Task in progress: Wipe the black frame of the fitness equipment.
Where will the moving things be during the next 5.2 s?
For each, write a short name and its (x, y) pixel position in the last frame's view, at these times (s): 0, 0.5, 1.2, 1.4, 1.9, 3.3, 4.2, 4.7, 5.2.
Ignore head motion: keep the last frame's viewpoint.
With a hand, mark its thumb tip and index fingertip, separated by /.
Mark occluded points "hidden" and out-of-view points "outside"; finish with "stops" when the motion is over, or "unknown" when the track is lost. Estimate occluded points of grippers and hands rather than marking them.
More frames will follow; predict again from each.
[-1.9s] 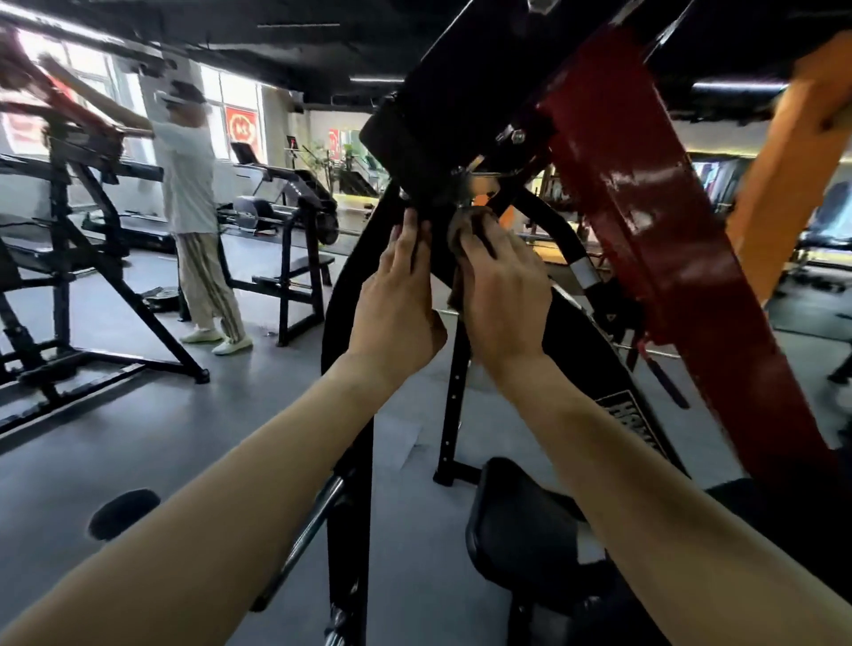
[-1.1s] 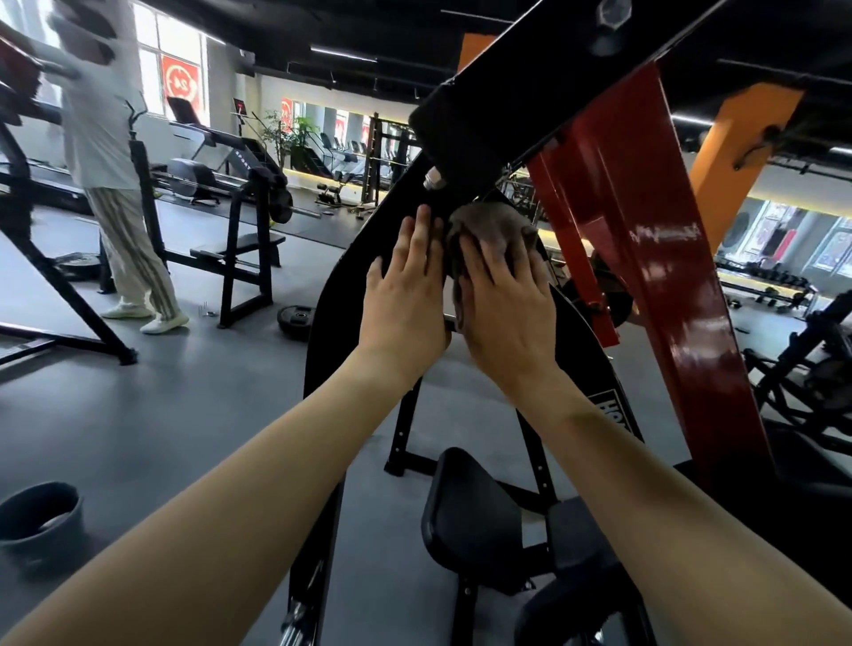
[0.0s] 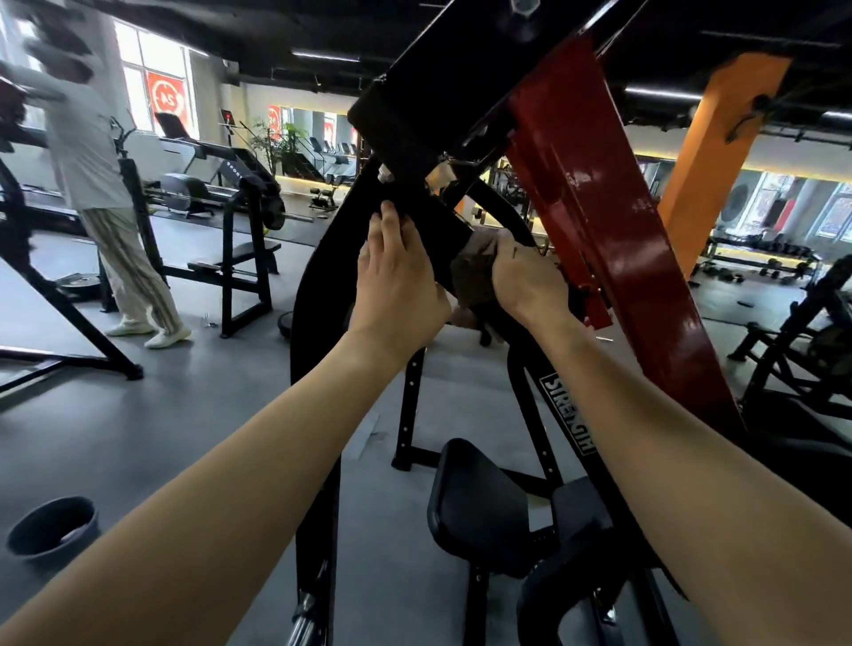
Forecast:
brown cleaning cloth: (474, 269) (508, 307) (511, 307) (500, 290) (505, 306) (531, 332) (581, 395) (576, 406) (587, 435)
left hand: (427, 284)/(402, 223) (482, 258)/(482, 232) (483, 267)/(484, 232) (475, 267)/(484, 234) (466, 268)/(482, 230) (495, 286)/(492, 237) (543, 335)/(551, 299) (543, 340)/(551, 297) (611, 375)/(589, 368)
right hand: (511, 235)/(499, 274) (555, 290)/(542, 298) (532, 278)/(533, 279) (509, 284)/(524, 272) (497, 325)/(529, 283) (524, 304)/(540, 279) (599, 353)/(578, 371) (616, 376)/(588, 389) (637, 422)/(605, 426)

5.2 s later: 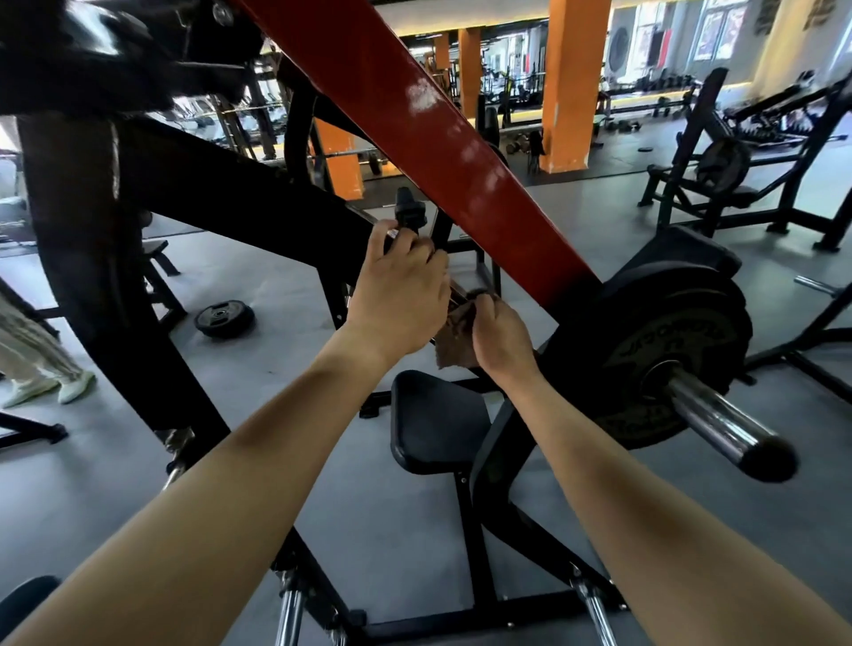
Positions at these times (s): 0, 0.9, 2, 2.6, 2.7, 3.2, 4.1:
brown cleaning cloth: (457, 336) (475, 344) (457, 391) (480, 373) (469, 366) (473, 391) (484, 391)
left hand: (443, 268)/(428, 267) (434, 278)/(430, 269) (426, 318)/(451, 313) (448, 394)/(459, 382) (462, 402)/(456, 384) (464, 393)/(456, 392) (461, 352)/(503, 358)
right hand: (496, 305)/(473, 319) (486, 325)/(488, 309) (468, 364)/(474, 359) (480, 363)/(484, 357) (474, 352)/(480, 343) (481, 359)/(474, 356) (488, 387)/(494, 371)

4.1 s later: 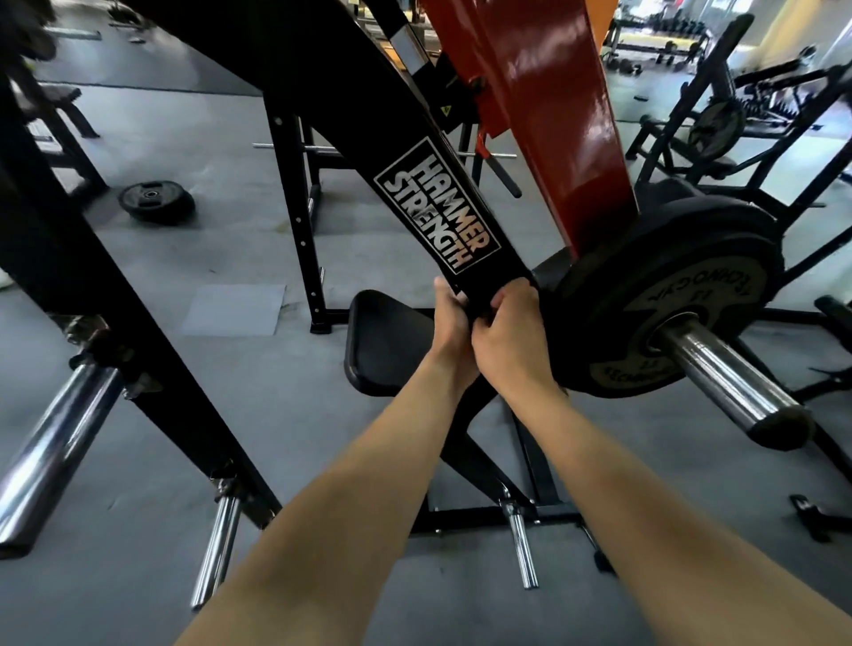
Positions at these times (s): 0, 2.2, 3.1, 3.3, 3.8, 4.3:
brown cleaning cloth: (477, 320) (482, 339) (500, 380) (494, 385) (496, 388) (489, 367)
left hand: (456, 272)/(503, 285) (495, 377)/(502, 341) (492, 359)/(503, 345) (489, 389)/(495, 356) (499, 384)/(482, 369) (480, 366)/(485, 373)
right hand: (482, 315)/(492, 299) (504, 385)/(504, 380) (514, 382)/(512, 376) (512, 386)/(509, 381) (512, 372)/(511, 362) (515, 365)/(508, 357)

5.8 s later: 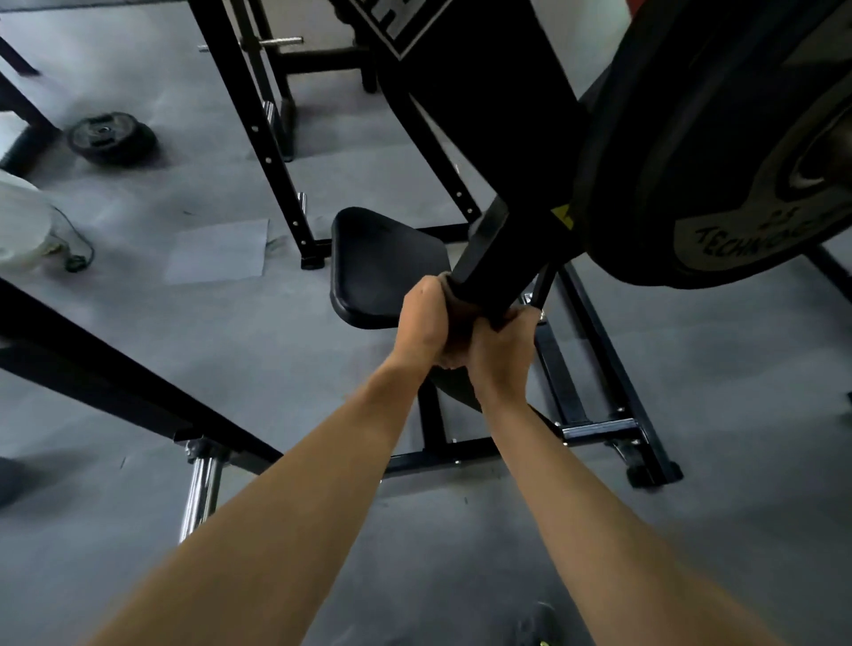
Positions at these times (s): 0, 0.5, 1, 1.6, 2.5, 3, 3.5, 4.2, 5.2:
brown cleaning cloth: (459, 328) (460, 330) (447, 374) (453, 375) (455, 377) (472, 388) (476, 392) (500, 418) (515, 423)
left hand: (445, 293)/(457, 302) (436, 295)/(459, 305) (418, 353)/(428, 360) (428, 363)/(444, 357) (427, 358)/(452, 346) (445, 374)/(471, 363) (449, 382)/(468, 374) (463, 407)/(473, 394) (494, 421)/(495, 408)
right hand: (488, 329)/(500, 314) (489, 331)/(500, 315) (469, 363)/(475, 357) (473, 389)/(479, 365) (477, 386)/(480, 376) (495, 394)/(493, 376) (504, 397)/(501, 386) (516, 390)/(499, 386) (527, 400)/(510, 390)

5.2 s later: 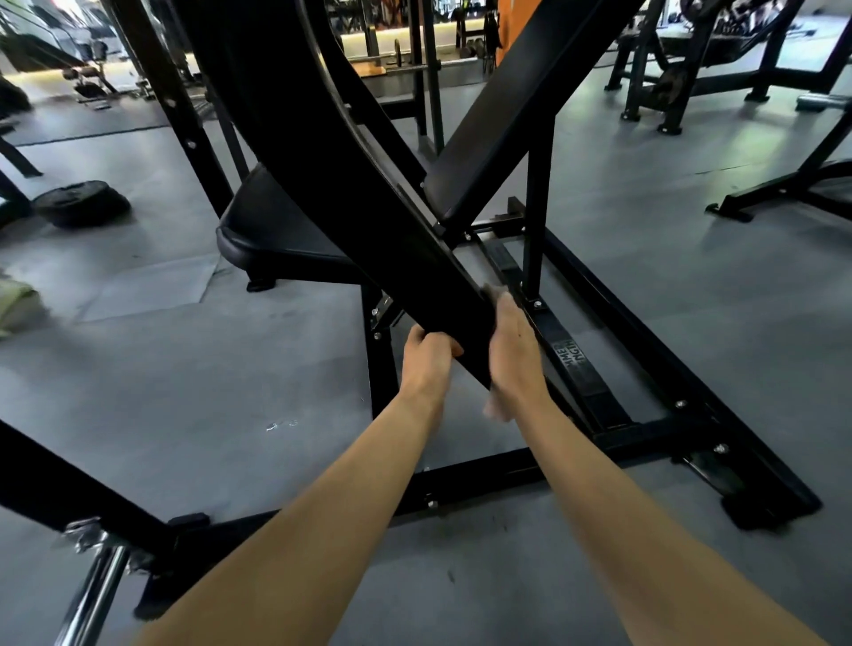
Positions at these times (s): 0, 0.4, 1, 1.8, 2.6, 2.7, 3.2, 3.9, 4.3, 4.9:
brown cleaning cloth: (494, 353) (505, 375) (521, 419) (513, 410) (503, 375) (503, 367) (532, 396) (549, 393) (587, 406) (579, 419)
left hand: (455, 354)/(455, 336) (479, 368)/(476, 344) (486, 377)/(475, 350) (487, 401)/(473, 371) (480, 388)/(489, 367) (474, 384)/(481, 356) (508, 412)/(511, 383) (546, 416)/(554, 426) (569, 416)/(579, 406) (582, 409)/(552, 393)
right hand: (505, 293)/(476, 295) (516, 315)/(489, 320) (547, 379)/(529, 373) (537, 369)/(520, 360) (520, 373)/(524, 368) (519, 368)/(522, 363) (554, 400)/(547, 395) (565, 400)/(553, 389) (596, 409)/(602, 392) (590, 417)/(570, 400)

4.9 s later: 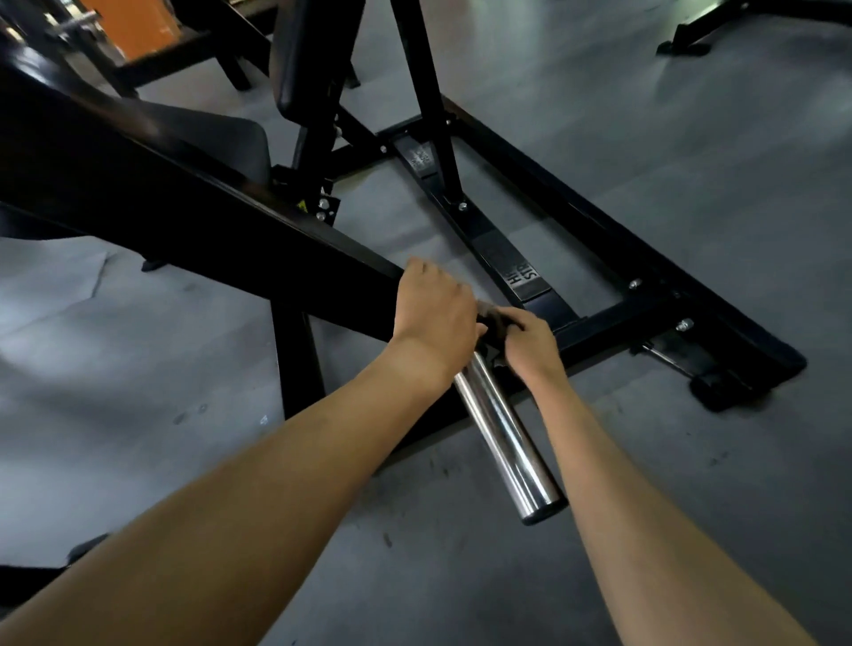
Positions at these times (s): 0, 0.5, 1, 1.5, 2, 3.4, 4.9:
brown cleaning cloth: (493, 330) (504, 334) (496, 331) (508, 383) (516, 365) (375, 299) (269, 334)
left hand: (484, 317)/(444, 305) (482, 304)/(447, 314) (484, 304)/(449, 317) (478, 308)/(446, 323) (488, 302)/(447, 318) (332, 348)/(351, 349) (195, 301)/(208, 311)
right hand: (505, 325)/(478, 309) (522, 349)/(504, 327) (514, 330)/(507, 317) (521, 383)/(515, 381) (527, 351)/(516, 337) (366, 321)/(379, 303) (266, 258)/(265, 262)

